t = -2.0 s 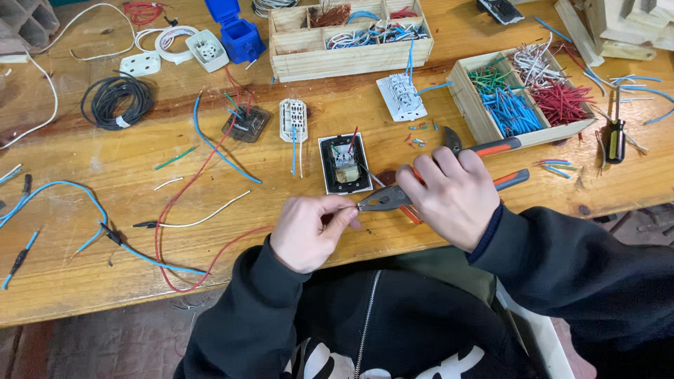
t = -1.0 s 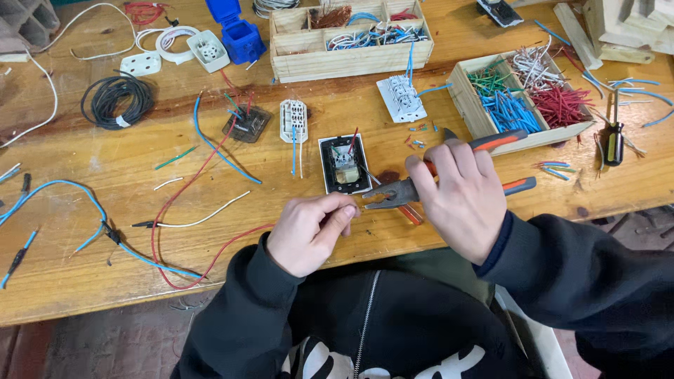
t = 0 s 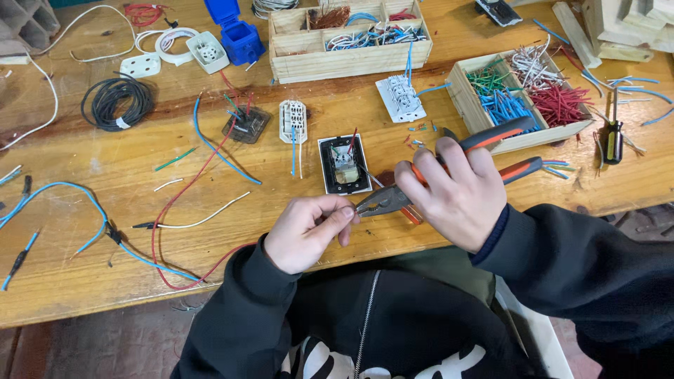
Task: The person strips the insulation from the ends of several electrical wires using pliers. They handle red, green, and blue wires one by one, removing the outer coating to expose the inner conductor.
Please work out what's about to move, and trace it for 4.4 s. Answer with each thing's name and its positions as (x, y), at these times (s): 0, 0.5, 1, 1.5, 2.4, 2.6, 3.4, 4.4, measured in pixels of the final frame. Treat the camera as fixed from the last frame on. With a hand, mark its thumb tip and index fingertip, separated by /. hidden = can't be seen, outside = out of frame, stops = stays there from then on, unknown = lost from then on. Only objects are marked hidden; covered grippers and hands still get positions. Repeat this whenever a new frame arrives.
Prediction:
orange and gray pliers: (414, 187) (416, 195) (415, 181) (410, 186) (419, 202) (417, 190) (414, 179) (411, 180)
left hand: (351, 207)/(357, 227) (350, 213)/(354, 213) (346, 205)/(356, 218) (348, 208)/(356, 226) (354, 207)/(363, 203) (349, 204)/(360, 207) (347, 206)/(355, 221) (345, 204)/(353, 218)
right hand: (417, 166)/(409, 172) (420, 182)/(416, 187) (417, 164)/(406, 161) (409, 165)/(403, 167) (416, 213)/(423, 205) (421, 179)/(410, 177) (413, 151)/(407, 155) (412, 161)/(408, 160)

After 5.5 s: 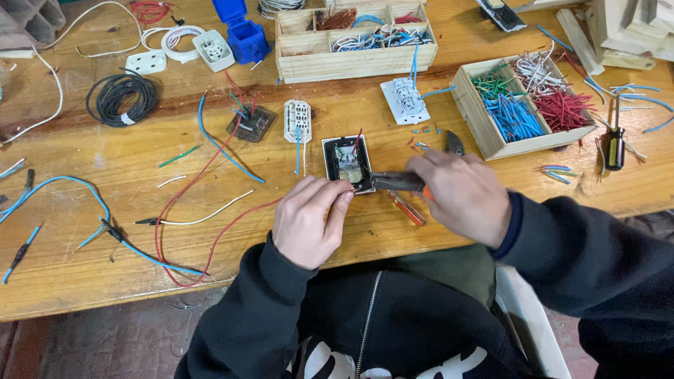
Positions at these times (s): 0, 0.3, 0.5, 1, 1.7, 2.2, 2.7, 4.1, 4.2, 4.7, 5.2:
orange and gray pliers: (427, 184) (424, 169) (420, 175) (418, 177) (418, 176) (426, 194) (418, 177) (423, 173) (424, 169) (423, 173) (426, 199)
left hand: (348, 191)/(352, 191) (349, 196)/(358, 205) (348, 199)/(359, 212) (351, 204)/(359, 221) (349, 199)/(356, 209) (356, 196)/(359, 194) (353, 201)/(359, 219) (352, 198)/(359, 208) (353, 200)/(361, 212) (355, 202)/(362, 216) (357, 198)/(364, 198)
right hand: (427, 192)/(414, 176) (428, 147)/(415, 142) (425, 141)/(407, 146) (423, 146)/(410, 158) (429, 150)/(414, 160) (419, 203)/(417, 189) (420, 146)/(410, 150) (434, 165)/(411, 147) (427, 148)/(415, 142) (427, 146)/(417, 150) (425, 213)/(421, 201)

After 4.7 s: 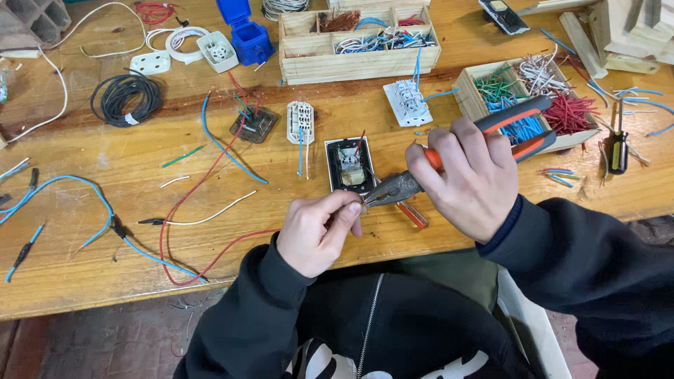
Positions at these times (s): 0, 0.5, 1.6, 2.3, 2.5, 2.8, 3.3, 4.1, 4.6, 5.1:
orange and gray pliers: (425, 175) (428, 200) (423, 196) (422, 178) (420, 179) (422, 183) (420, 179) (422, 199) (428, 179) (422, 174)
left hand: (357, 204)/(364, 218) (359, 199)/(367, 199) (353, 195)/(357, 195) (353, 201)/(359, 216) (354, 206)/(359, 225) (355, 210)/(355, 227) (355, 211)/(351, 226) (350, 202)/(363, 205) (345, 200)/(354, 217) (351, 206)/(357, 222)
right hand: (430, 148)/(420, 152) (427, 215)/(423, 203) (410, 200)/(422, 194) (424, 158)/(415, 149) (422, 157)/(411, 152) (418, 153)/(407, 163) (423, 146)/(409, 159) (418, 206)/(432, 212) (427, 185)/(404, 152) (420, 148)/(411, 150)

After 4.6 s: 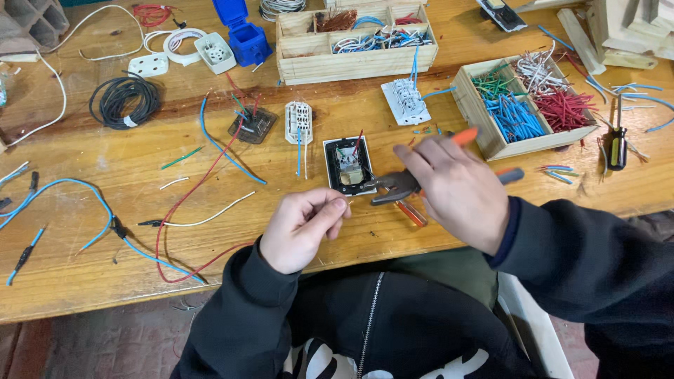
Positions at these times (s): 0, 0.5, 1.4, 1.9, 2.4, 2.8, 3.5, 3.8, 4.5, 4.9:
orange and gray pliers: (424, 179) (418, 174) (421, 186) (434, 199) (427, 170) (422, 175) (422, 180) (422, 178) (425, 176) (421, 179)
left hand: (342, 200)/(351, 217) (348, 207)/(354, 223) (349, 193)/(355, 194) (352, 195)/(360, 196) (352, 207)/(361, 220) (355, 210)/(360, 225) (360, 220)/(362, 231) (358, 210)/(361, 220) (350, 201)/(359, 217) (356, 206)/(363, 221)
right hand: (423, 185)/(401, 152) (415, 148)/(407, 150) (427, 186)/(420, 183) (408, 214)/(417, 216) (429, 137)/(411, 139) (420, 145)/(409, 154) (418, 148)/(409, 160) (417, 153)/(415, 161) (426, 159)/(418, 151) (421, 160)/(415, 157)

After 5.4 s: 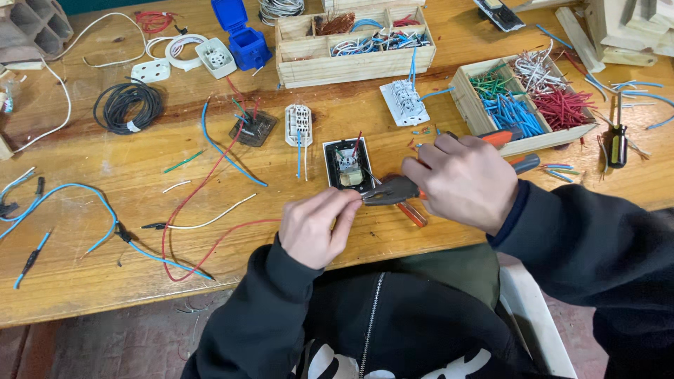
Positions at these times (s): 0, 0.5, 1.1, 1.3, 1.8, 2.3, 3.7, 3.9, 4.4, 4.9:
orange and gray pliers: (423, 183) (425, 198) (428, 201) (430, 203) (429, 200) (426, 201) (415, 168) stops
long red wire: (165, 247) (164, 247) (165, 247) (165, 247) (165, 248) (166, 246) (158, 257) (145, 260) (106, 266) (53, 254)
long blue wire with taped splices: (102, 198) (102, 198) (102, 198) (102, 198) (102, 198) (102, 198) (102, 198) (102, 198) (76, 188) (64, 185)
white wire with black taped end: (211, 221) (211, 221) (211, 221) (211, 221) (211, 221) (211, 221) (211, 221) (211, 221) (211, 221) (146, 190)
left hand: (358, 200)/(364, 200) (355, 204)/(357, 200) (353, 206)/(359, 202) (356, 205)/(359, 203) (354, 204)/(358, 201) (354, 206)/(358, 202) (335, 218)/(351, 215) (329, 217)/(323, 217) (251, 223)/(249, 223) (183, 211)/(159, 196)
right hand: (423, 170)/(422, 172) (409, 205)/(410, 196) (415, 210)/(424, 203) (413, 212)/(422, 207) (409, 212)/(415, 203) (411, 211)/(424, 207) (390, 171)/(412, 153) (346, 219)/(334, 206) (277, 227)/(283, 230) (199, 212)/(208, 210)

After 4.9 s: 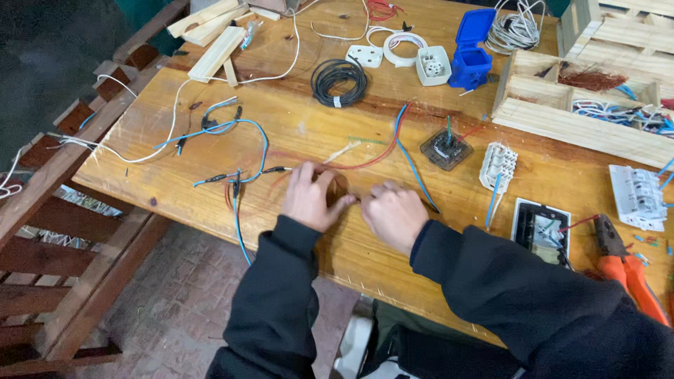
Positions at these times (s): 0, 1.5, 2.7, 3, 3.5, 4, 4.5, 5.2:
orange and gray pliers: (626, 274) (626, 274) (626, 274) (625, 276) (643, 278) (656, 302) (626, 304) (671, 299)
long red wire: (236, 185) (250, 156) stops
short green wire: (368, 141) (454, 109) (604, 267) (609, 273) (646, 296) (610, 268) (642, 285) (605, 275)
left hand: (349, 201)/(337, 179) (433, 153)/(418, 124) (609, 272)/(631, 271) (609, 286)/(637, 281) (654, 309)/(669, 313) (598, 276)/(621, 281) (656, 306)/(654, 288) (605, 269)/(594, 262)
right hand: (366, 211)/(374, 213) (452, 114)/(451, 107) outside (636, 306)/(658, 288) (663, 293)/(668, 271) (666, 340)/(657, 295) (637, 336)/(649, 289) outside

